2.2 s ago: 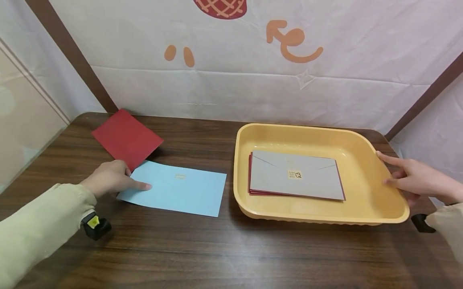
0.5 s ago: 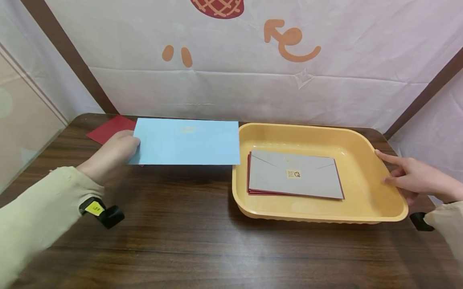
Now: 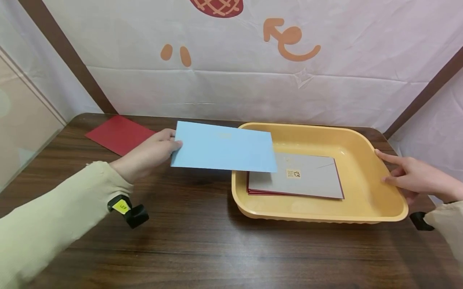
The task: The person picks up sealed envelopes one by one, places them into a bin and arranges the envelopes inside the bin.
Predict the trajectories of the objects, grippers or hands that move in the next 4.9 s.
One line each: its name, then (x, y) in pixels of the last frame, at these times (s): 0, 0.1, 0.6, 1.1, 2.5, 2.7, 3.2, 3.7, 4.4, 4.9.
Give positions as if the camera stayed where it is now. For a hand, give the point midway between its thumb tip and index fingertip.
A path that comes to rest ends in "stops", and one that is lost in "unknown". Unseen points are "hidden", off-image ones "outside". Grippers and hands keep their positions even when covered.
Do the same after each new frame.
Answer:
light blue envelope: (224, 148) (233, 150) (262, 153) (294, 162) (296, 173) stops
left hand: (171, 139) (179, 140) (214, 140) (248, 143) (250, 161) (250, 160) (240, 151) (173, 152) (130, 147) (125, 150)

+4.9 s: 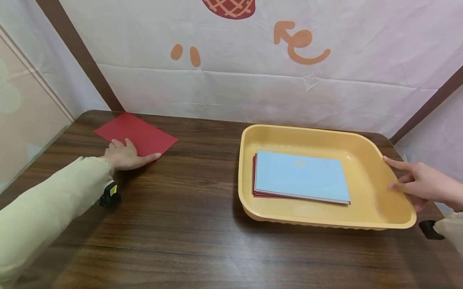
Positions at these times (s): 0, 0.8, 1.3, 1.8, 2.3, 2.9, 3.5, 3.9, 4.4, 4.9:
red envelope: (136, 136) (157, 148) (166, 154) (167, 152) (171, 153) (185, 159) (184, 159) (184, 158) (190, 162) (194, 166)
left hand: (132, 148) (140, 163) (147, 166) (158, 168) (158, 168) (160, 171) (150, 162) (152, 168) (156, 166) (158, 164)

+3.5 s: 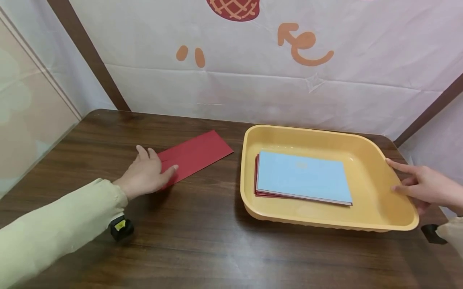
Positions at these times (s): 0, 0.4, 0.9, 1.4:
red envelope: (188, 158) (188, 157) (194, 161) (198, 165)

